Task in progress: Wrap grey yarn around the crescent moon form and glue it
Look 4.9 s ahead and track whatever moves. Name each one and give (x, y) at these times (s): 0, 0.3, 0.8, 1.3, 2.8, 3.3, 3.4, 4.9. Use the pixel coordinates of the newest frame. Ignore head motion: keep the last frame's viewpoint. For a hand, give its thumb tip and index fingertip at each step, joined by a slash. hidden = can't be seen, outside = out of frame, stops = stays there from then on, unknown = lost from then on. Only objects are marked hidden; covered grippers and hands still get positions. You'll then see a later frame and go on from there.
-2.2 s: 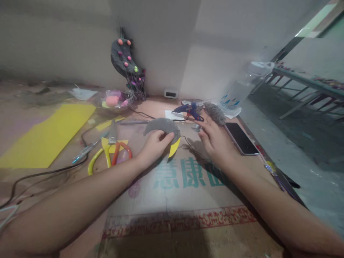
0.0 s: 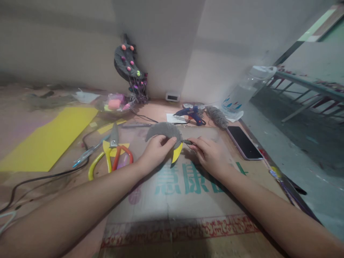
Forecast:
pink thread snips: (190, 143) (193, 143) (193, 137) (197, 138) stops
left hand: (176, 138)/(170, 148) (175, 137)/(169, 148) (176, 137)/(166, 148) (179, 141)/(169, 151) (181, 142)/(172, 153) (179, 139)/(171, 150) (180, 140)/(175, 148) (171, 131)/(173, 136)
right hand: (191, 146)/(188, 142) (194, 145)/(189, 139) (196, 137)/(192, 129) (186, 146)/(185, 147) (183, 150)/(183, 155) (185, 149)/(185, 149) (188, 149)/(188, 149) (204, 136)/(202, 134)

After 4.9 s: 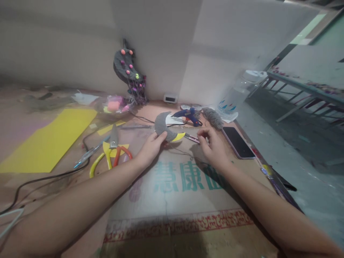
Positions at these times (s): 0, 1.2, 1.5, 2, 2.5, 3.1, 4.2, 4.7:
blue hot glue gun: (187, 113) (190, 112) (200, 111) (196, 144) (193, 144) (195, 145) (196, 142) (197, 142)
right hand: (200, 137)/(199, 135) (187, 118)/(188, 119) (195, 121)/(192, 120) (190, 150)/(191, 149) (188, 150)/(191, 150) (188, 150)/(187, 140) (190, 147)/(188, 142) (191, 147)/(189, 143)

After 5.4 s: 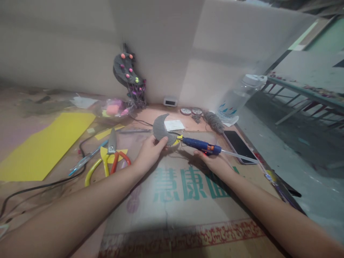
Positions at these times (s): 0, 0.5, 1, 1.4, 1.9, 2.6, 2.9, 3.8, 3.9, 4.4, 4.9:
yellow crescent moon wrapped in grey yarn: (161, 130) (162, 131) (159, 130) (160, 131) (159, 130) (160, 129) (160, 130) (166, 133) (166, 133) (169, 135) (172, 138)
blue hot glue gun: (200, 145) (201, 145) (203, 145) (206, 120) (203, 125) (201, 139) (204, 135) (187, 119) stops
left hand: (169, 137)/(168, 140) (171, 138)/(168, 143) (167, 136)/(166, 139) (169, 136)/(168, 140) (167, 135)/(167, 138) (168, 136)/(167, 139) (168, 136)/(167, 139) (168, 136)/(168, 134) (168, 135)/(168, 135) (171, 146)/(171, 137) (179, 152)/(175, 145)
right hand: (193, 149)/(193, 147) (194, 149)/(195, 149) (197, 149)/(198, 152) (201, 125)/(201, 124) (200, 129)/(198, 135) (196, 144)/(199, 150) (199, 139)/(201, 144) (187, 123)/(189, 122) (192, 123)/(194, 119) (178, 158)/(175, 153) (192, 145)/(189, 147)

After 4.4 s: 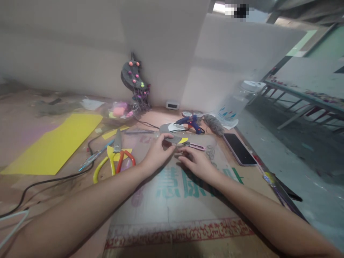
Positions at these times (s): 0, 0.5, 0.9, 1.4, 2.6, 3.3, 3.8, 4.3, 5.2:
yellow crescent moon wrapped in grey yarn: (171, 136) (174, 139) (174, 137) (174, 140) (177, 144) (175, 142) stops
left hand: (173, 146)/(173, 138) (180, 152)/(177, 145) (181, 151)/(175, 146) (172, 143)/(174, 138) (173, 143)/(176, 140) (171, 141)/(174, 137) (171, 141)/(174, 137) (173, 142)/(174, 137) (171, 140)/(172, 136)
right hand: (179, 158)/(176, 153) (192, 146)/(190, 148) (192, 147)/(188, 144) (189, 150)/(187, 153) (189, 148)/(187, 149) (198, 143)/(193, 140) (192, 149)/(185, 143) (191, 147)/(189, 148) (208, 139)/(206, 137)

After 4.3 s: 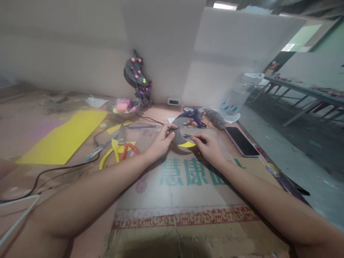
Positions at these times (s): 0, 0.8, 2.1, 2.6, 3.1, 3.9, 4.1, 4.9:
yellow crescent moon wrapped in grey yarn: (178, 134) (176, 133) (172, 131) (172, 128) (177, 132) (168, 125) (168, 125) (165, 123)
blue hot glue gun: (191, 115) (191, 115) (191, 115) (191, 115) (191, 115) (191, 114) (192, 114) (204, 129)
left hand: (175, 133)/(176, 129) (173, 132)/(174, 127) (176, 131)/(175, 141) (175, 130)/(175, 138) (182, 136)/(177, 147) (174, 129)/(172, 137) (174, 129)/(173, 137) (171, 128)/(172, 133)
right hand: (193, 138)/(191, 140) (209, 129)/(208, 128) (187, 157)/(187, 159) (193, 138)/(193, 141) (188, 144)/(185, 147) unknown

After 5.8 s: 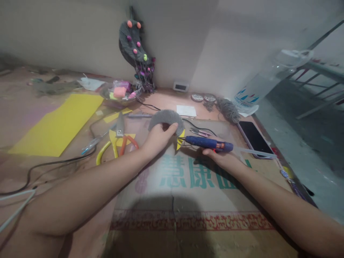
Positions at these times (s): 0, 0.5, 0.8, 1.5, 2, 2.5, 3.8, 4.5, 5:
blue hot glue gun: (207, 143) (207, 143) (206, 143) (208, 142) (211, 139) (212, 138) (215, 136) (223, 125) (201, 100)
right hand: (200, 149)/(201, 148) (199, 149)/(201, 149) (199, 149)/(202, 149) (200, 147)/(198, 140) (202, 143)/(202, 140) (203, 141)/(202, 139) (207, 140)/(208, 142) (215, 130)/(212, 141) (199, 106)/(203, 108)

